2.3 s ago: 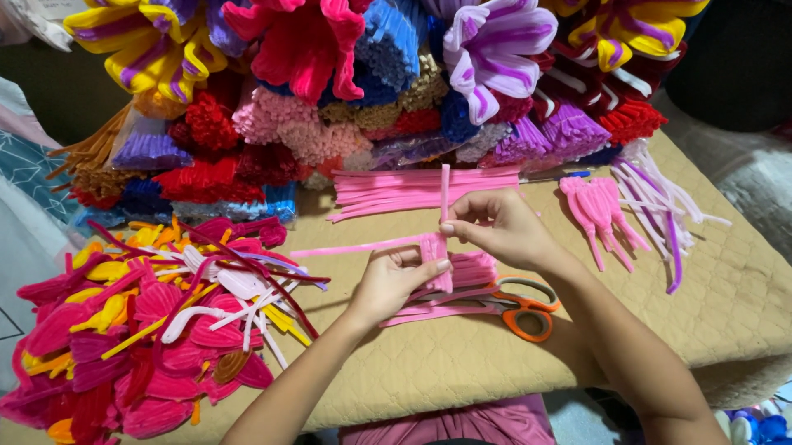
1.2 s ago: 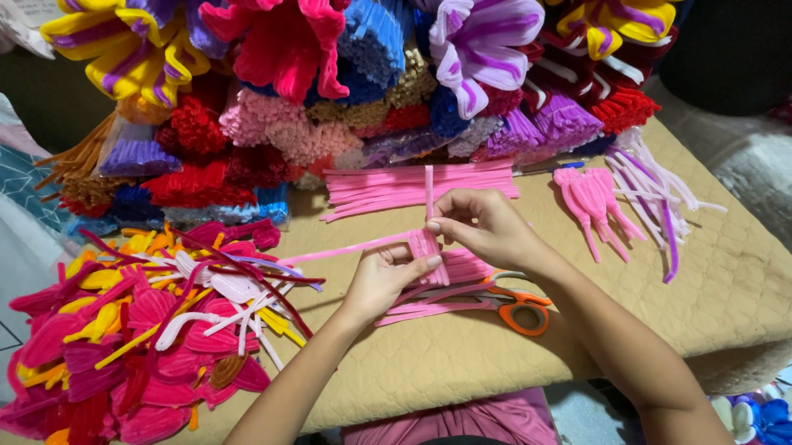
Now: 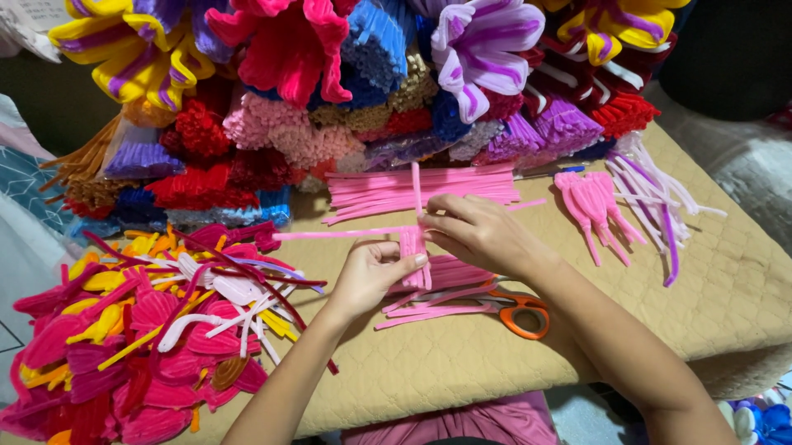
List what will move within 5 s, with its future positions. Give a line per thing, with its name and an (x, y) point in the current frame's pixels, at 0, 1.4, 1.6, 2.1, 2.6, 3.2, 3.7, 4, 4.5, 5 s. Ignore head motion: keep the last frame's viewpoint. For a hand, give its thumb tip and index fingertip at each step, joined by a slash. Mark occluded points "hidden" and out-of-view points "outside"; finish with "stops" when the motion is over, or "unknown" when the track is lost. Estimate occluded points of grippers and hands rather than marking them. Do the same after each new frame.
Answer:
pink pipe-cleaner petal: (415, 253) (414, 252) (411, 253) (416, 253) (420, 260) (424, 260) (426, 249) (419, 270) (423, 275) (410, 263)
left hand: (429, 262)/(427, 258) (430, 260)/(428, 258) (428, 259)/(427, 252) (419, 261)/(422, 254) (443, 277)/(441, 276) (440, 283)/(436, 281) (408, 250)/(404, 240) (434, 284)/(451, 268) (450, 290)/(483, 295) (439, 273)/(456, 260)
right hand: (428, 231)/(422, 222) (428, 224)/(423, 217) (424, 237)/(421, 223) (432, 240)/(436, 243) (433, 244)/(440, 246) (419, 249)/(417, 250) (425, 235)/(425, 236) (418, 255)/(416, 256) (438, 254)/(433, 246) (430, 261)/(420, 255)

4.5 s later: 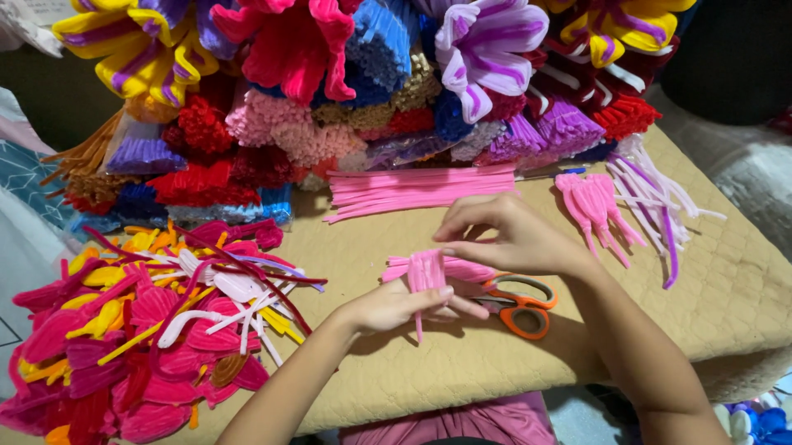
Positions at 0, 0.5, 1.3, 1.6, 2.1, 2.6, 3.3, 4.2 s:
pink pipe-cleaner petal: (427, 274) (414, 262) (431, 286) (449, 305) (446, 305) (425, 266) (381, 251) (372, 246)
left hand: (454, 289)/(487, 295) (443, 273)/(460, 259) (457, 317)/(485, 329) (467, 335)/(488, 356) (468, 339)/(483, 369) (461, 276)/(487, 284) (406, 237)/(426, 200) (393, 228)/(410, 190)
right hand: (443, 253)/(438, 245) (434, 260)/(425, 254) (448, 268)/(440, 270) (444, 290)/(425, 294) (465, 301)/(444, 299) (452, 246)/(431, 225) (422, 237)/(412, 237) (406, 250)/(403, 227)

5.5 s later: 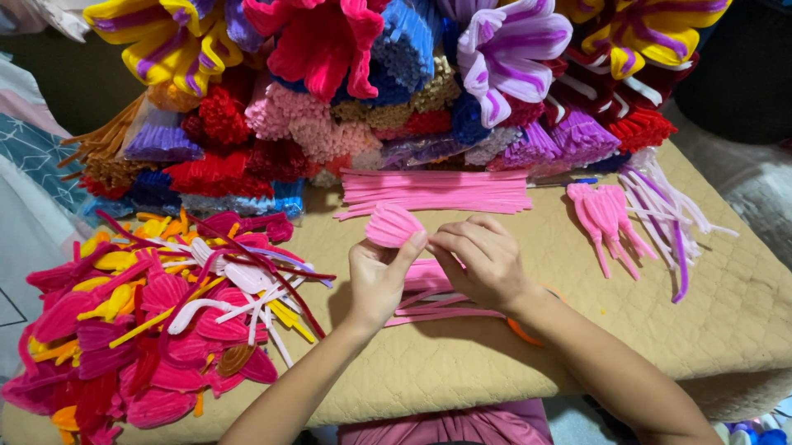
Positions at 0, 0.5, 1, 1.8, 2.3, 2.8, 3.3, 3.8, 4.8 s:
pink pipe-cleaner petal: (396, 227) (419, 261) (410, 296) (427, 315) (441, 288) (440, 286) (438, 278) (419, 290) (437, 280)
left hand: (426, 233)/(422, 238) (366, 228)/(417, 264) (427, 286)/(427, 290) (440, 331)/(426, 327) (418, 309)/(429, 299) (417, 314)/(435, 299) (420, 304)/(428, 297) (421, 282)/(427, 285) (421, 302)/(429, 292)
right hand: (432, 240)/(428, 241) (458, 245)/(453, 246) (445, 275)/(439, 275) (477, 276)/(476, 268) (442, 260)/(440, 263) (444, 267)/(447, 268) (449, 272)/(447, 270) (454, 272)/(445, 273) (438, 296)/(445, 300)

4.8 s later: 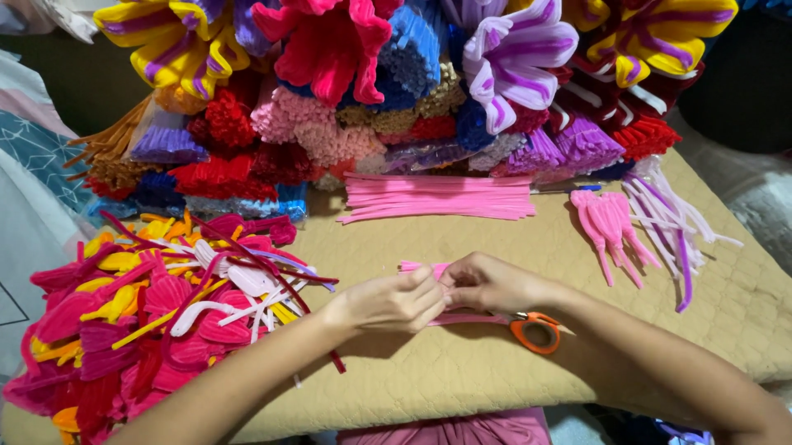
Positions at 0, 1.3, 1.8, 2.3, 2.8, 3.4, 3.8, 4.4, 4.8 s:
pink pipe-cleaner petal: (441, 284) (599, 211) stops
long pink pipe cleaner: hidden hidden hidden (423, 215) (412, 128) (435, 161) (430, 159) (273, 158) (264, 159)
short pink pipe cleaner: hidden hidden hidden (471, 244) (430, 237) (442, 239) (451, 241) (408, 202) (409, 186)
left hand: (424, 307)/(433, 297) (423, 204)/(431, 187) (386, 192)/(395, 180) (423, 222)/(425, 196) (369, 189)/(379, 190) (386, 202)/(395, 203) (406, 207)/(409, 211) (348, 173)/(366, 172) (347, 176)/(365, 165)
right hand: (441, 301)/(449, 305) (623, 178)/(624, 161) (448, 205)/(448, 204) (466, 223)/(466, 218) (451, 250)/(444, 252) (447, 291)/(443, 286) (466, 259)/(455, 259) (448, 220)/(440, 220) (461, 190)/(457, 192)

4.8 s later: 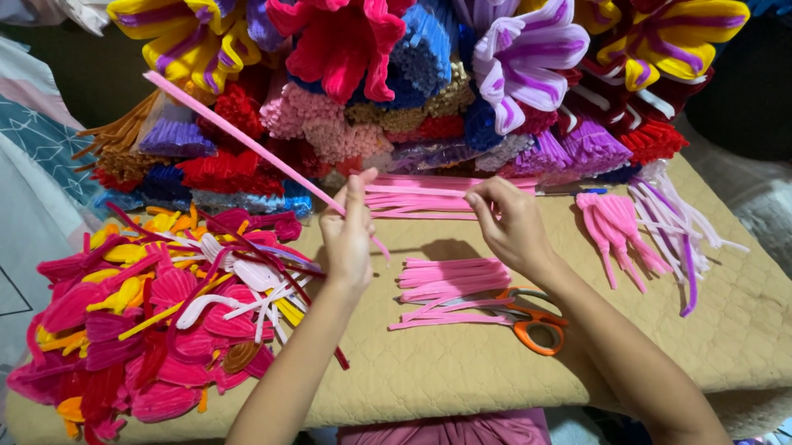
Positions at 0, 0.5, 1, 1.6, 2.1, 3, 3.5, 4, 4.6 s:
long pink pipe cleaner: (272, 161) (321, 138) (372, 136) (561, 177) (441, 255) (429, 246) stops
short pink pipe cleaner: (418, 192) (444, 236) (444, 256) (440, 256) (437, 257) (429, 241) (428, 265) (434, 256) (436, 232)
left hand: (356, 180)/(374, 169) (400, 194)/(414, 187) (414, 209)/(423, 200) (424, 265)/(416, 284) (428, 273)/(433, 282) (427, 255)/(429, 256) (432, 262)/(426, 261) (426, 256)/(427, 254) (433, 250)/(425, 254)
right hand: (470, 196)/(466, 198) (466, 222)/(448, 225) (440, 259)/(433, 259) (548, 195)/(548, 189) (440, 261)/(436, 263) (445, 245)/(437, 222) (439, 252)/(440, 252) (443, 248)/(433, 240) (442, 239)/(438, 237)

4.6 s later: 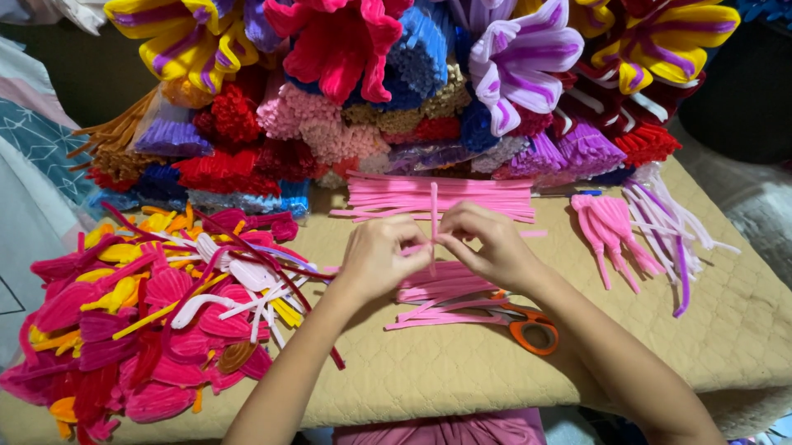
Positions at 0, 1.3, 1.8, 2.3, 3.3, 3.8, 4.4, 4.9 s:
long pink pipe cleaner: (431, 246) (450, 228) (414, 195) (400, 185) (414, 191) (374, 174) (371, 166) (409, 192)
short pink pipe cleaner: (434, 231) (452, 249) (423, 216) (411, 211) (421, 217) (383, 194) (364, 190) (415, 224)
short pink pipe cleaner: hidden hidden hidden hidden (453, 230) (428, 224) (423, 218) (444, 254)
left hand: (431, 249)/(423, 253) (460, 247)/(471, 242) (426, 209)/(432, 201) (408, 202)/(413, 189) (423, 210)/(421, 194) (384, 190)/(390, 181) (372, 183)/(376, 174) (422, 207)/(421, 200)
right hand: (440, 238)/(437, 236) (453, 233)/(454, 237) (445, 229)/(444, 218) (433, 252)/(430, 249) (447, 219)/(440, 222) (440, 237)/(435, 239) (443, 235)/(432, 229) (442, 252)/(432, 250)

